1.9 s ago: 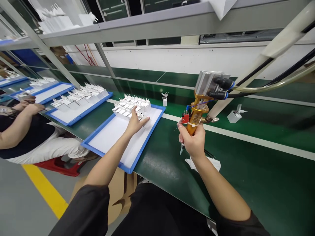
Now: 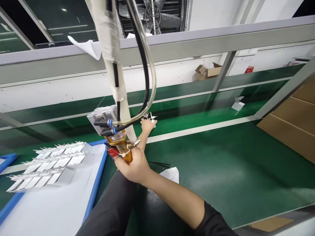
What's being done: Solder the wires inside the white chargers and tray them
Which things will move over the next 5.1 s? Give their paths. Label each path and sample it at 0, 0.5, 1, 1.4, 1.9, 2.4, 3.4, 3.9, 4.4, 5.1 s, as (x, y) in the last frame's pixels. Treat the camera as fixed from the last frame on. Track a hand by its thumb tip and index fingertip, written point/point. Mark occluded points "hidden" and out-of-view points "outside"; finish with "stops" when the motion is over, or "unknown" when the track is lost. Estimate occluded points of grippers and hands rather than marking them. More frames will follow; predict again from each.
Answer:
gold pneumatic dispensing gun: (118, 140) (116, 140) (126, 141) (129, 146) (122, 165) (125, 164) (122, 164) (120, 170) (121, 173) (116, 172)
white charger with open plug cap: hidden (174, 131) (120, 182) (118, 216) (125, 213) (123, 219) (123, 218) (137, 218) (135, 218) (125, 212)
white charger with open plug cap: (152, 121) (180, 141) (178, 149) stops
left hand: (157, 121)/(150, 121) (181, 144)/(178, 140) (132, 191)/(137, 187) (131, 223)/(131, 206) (139, 214)/(135, 198) (138, 218)/(134, 201) (138, 217)/(135, 203) (151, 214)/(145, 203) (150, 214)/(140, 206) (140, 211)/(135, 203)
right hand: (117, 160)/(126, 161) (114, 162)/(118, 160) (116, 166)/(123, 162) (116, 173)/(121, 166) (99, 202)/(110, 181) (103, 200)/(112, 183) (101, 204)/(111, 188) (95, 216)/(106, 193) (102, 210)/(107, 191) (104, 204)/(108, 192)

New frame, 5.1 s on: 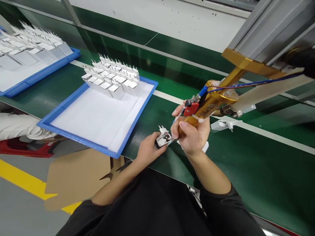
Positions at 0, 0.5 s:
gold pneumatic dispensing gun: (215, 100) (220, 90)
white charger with open plug cap: (163, 138) (156, 139)
left hand: (166, 145)/(162, 138) (162, 144)/(157, 129)
right hand: (181, 121)/(185, 114) (182, 105)/(194, 101)

